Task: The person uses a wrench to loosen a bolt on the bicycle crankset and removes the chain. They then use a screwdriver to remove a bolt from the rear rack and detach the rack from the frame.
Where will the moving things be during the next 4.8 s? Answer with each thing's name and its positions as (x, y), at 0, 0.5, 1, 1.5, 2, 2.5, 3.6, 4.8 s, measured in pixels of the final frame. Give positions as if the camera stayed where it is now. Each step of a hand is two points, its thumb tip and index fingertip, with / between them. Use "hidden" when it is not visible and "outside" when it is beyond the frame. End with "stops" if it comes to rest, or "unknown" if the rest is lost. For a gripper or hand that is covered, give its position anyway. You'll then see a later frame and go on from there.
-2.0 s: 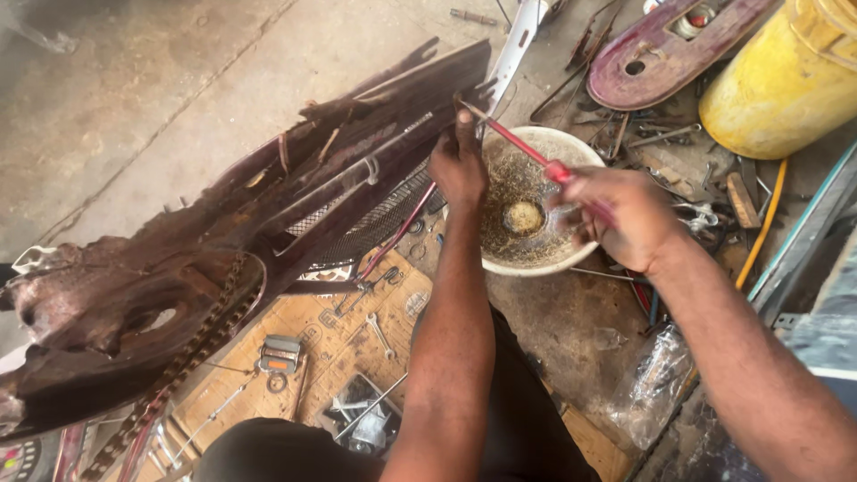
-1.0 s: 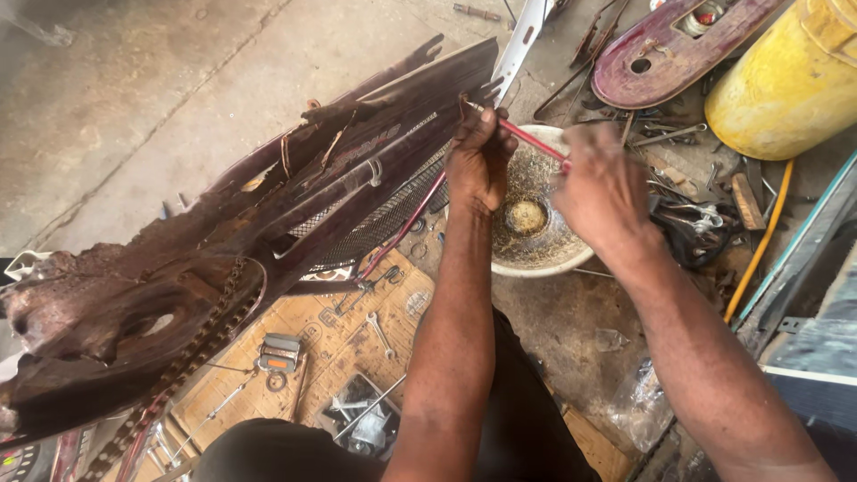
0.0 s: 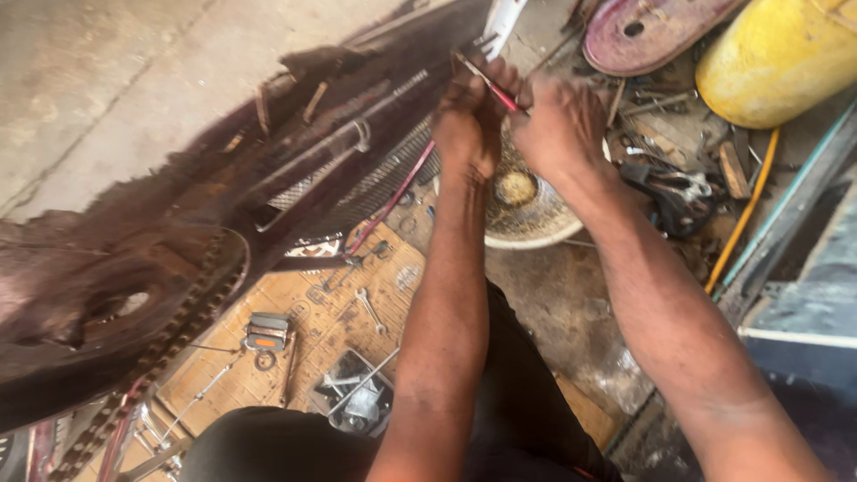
red-handled screwdriver: (516, 107) (508, 108) (532, 99) (547, 104) (534, 104) (529, 88) (481, 106) (573, 113)
rusty maroon chain guard: (234, 201) (235, 201) (233, 196) (217, 201) (214, 205) (224, 204) (210, 197) (223, 191)
left hand: (474, 72)/(482, 52) (465, 70)/(474, 51) (445, 49)/(467, 49) (435, 61)/(445, 53) (433, 63)/(452, 61) (465, 96)/(478, 94) (417, 142)/(432, 147) (453, 123)/(454, 125)
right hand: (519, 118)/(532, 105) (510, 119)/(521, 107) (508, 60)/(507, 64) (527, 62)/(524, 60) (513, 61)/(507, 60) (500, 63)/(500, 56) (458, 64)/(444, 72) (572, 73)/(564, 81)

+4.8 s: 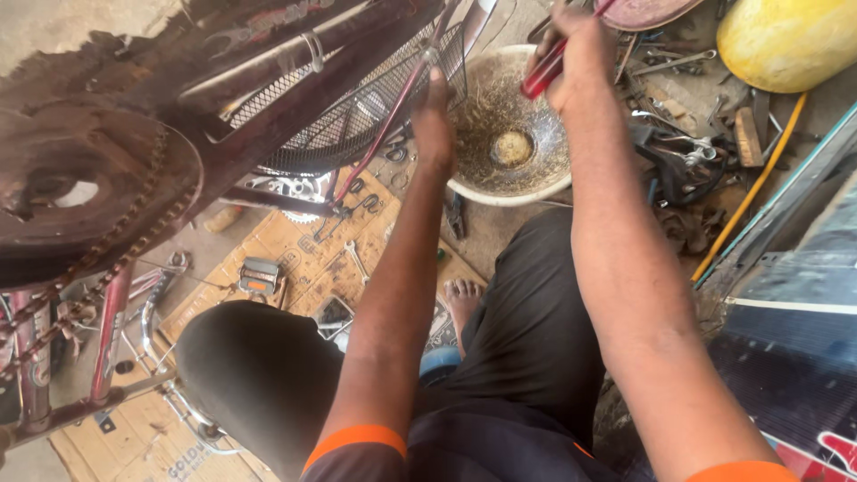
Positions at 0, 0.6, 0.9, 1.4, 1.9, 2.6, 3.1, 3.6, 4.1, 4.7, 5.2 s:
red-handled screwdriver: (562, 54) (554, 45) (528, 79) (505, 103) (502, 103) (504, 94) (494, 100) (481, 102) (492, 88) (494, 81) (516, 77)
rusty maroon chain guard: (194, 107) (192, 104) (192, 104) (206, 103) (211, 107) (207, 102) (207, 102) (201, 104) (200, 114) (206, 109) (205, 89)
maroon bicycle frame: (110, 328) (110, 328) (110, 328) (110, 328) (110, 328) (110, 328) (110, 328) (110, 328) (101, 351) (104, 342) (96, 342)
left hand: (437, 61)/(443, 68) (403, 88)/(392, 83) (414, 83)/(403, 71) (437, 36)/(437, 32) (440, 38)/(437, 34) (414, 62)/(370, 43) (434, 12)/outside outside outside outside outside
right hand: (562, 7)/(554, 17) (539, 78)/(555, 28) (524, 120)/(540, 74) (506, 138)/(516, 92) (507, 129)/(513, 96) (511, 117)/(514, 94) (502, 119)/(501, 97) (480, 117)/(483, 93) (503, 90)/(501, 90) (503, 100)/(510, 74) (532, 103)/(530, 75)

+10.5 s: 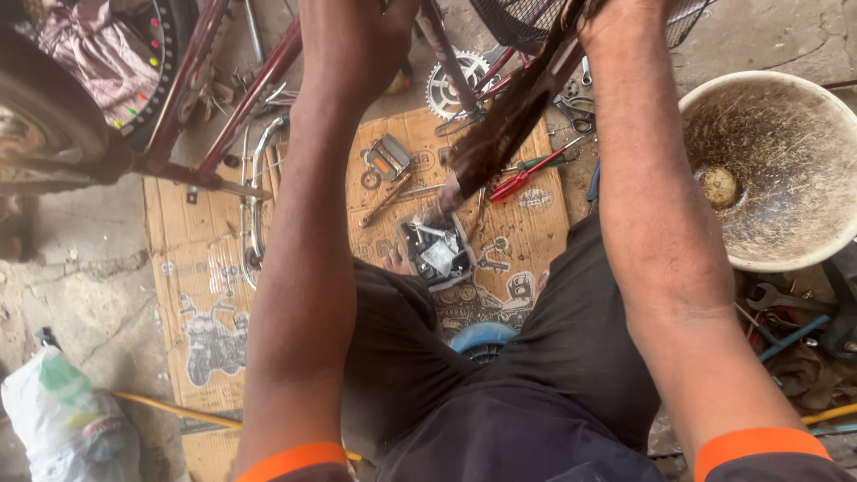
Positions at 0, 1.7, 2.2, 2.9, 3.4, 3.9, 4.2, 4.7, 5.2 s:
rusty maroon chain guard: hidden (483, 86) (495, 89) (509, 93) (517, 84) (518, 99) (519, 103) (532, 93) (616, 98)
rusty bicycle chain: hidden (467, 110) (474, 138) (435, 115) (443, 121) (453, 129) (467, 129) (474, 123) hidden
maroon bicycle frame: (254, 94) (274, 74) stops
left hand: outside (488, 150)/(473, 150) (448, 174)/(459, 156) (409, 100)/(407, 100) (413, 95)/(410, 98) (415, 97)/(420, 106) (424, 91)/(427, 94) (457, 113)/(456, 112) (476, 188)/(459, 153)

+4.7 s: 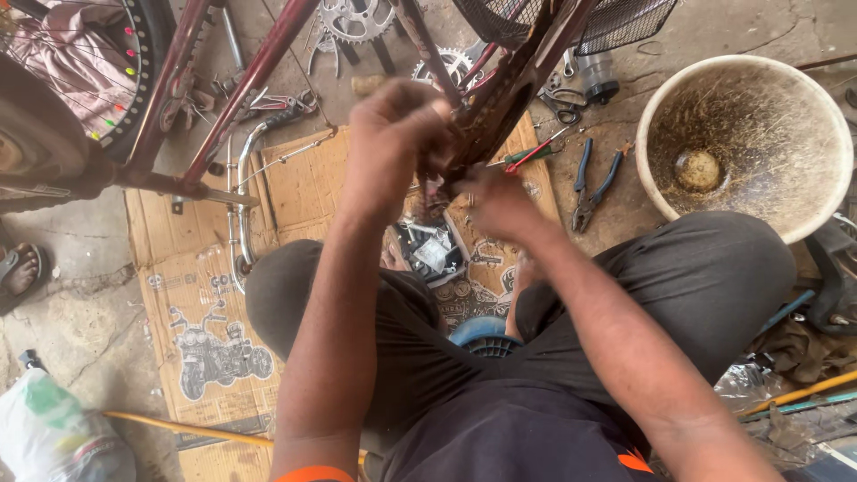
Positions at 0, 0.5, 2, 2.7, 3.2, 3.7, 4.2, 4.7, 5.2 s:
rusty maroon chain guard: (516, 87) (598, 87) (429, 52) (531, 95) (579, 158) (547, 56) (499, 53) (514, 38) (481, 99)
rusty bicycle chain: (462, 118) hidden (554, 182) stops
maroon bicycle frame: (248, 80) (248, 80) (248, 80) (248, 80) outside (441, 25) (440, 50) (459, 56) (447, 56)
left hand: (445, 108)/(444, 108) (467, 183)/(448, 149) (345, 112)/(320, 87) (492, 201)/(467, 178) (622, 95)/(619, 65) (580, 104)/(575, 103) (549, 115)/(535, 104) (600, 102)/(590, 89) (611, 9)/outside
right hand: (472, 205)/(463, 182) outside outside outside unknown

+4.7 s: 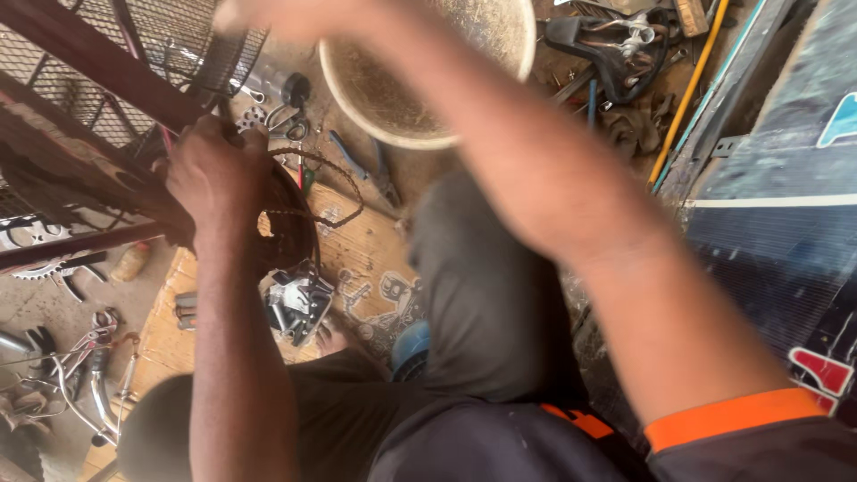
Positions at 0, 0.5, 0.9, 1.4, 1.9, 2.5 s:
rusty maroon chain guard: (114, 174) (155, 232) (218, 193) (69, 158) (21, 169) (107, 127)
maroon bicycle frame: (80, 241) (91, 246) (89, 280) outside outside outside
left hand: (253, 137)/(235, 135) (172, 62)/(114, 51) (119, 69)/(110, 87) outside outside outside

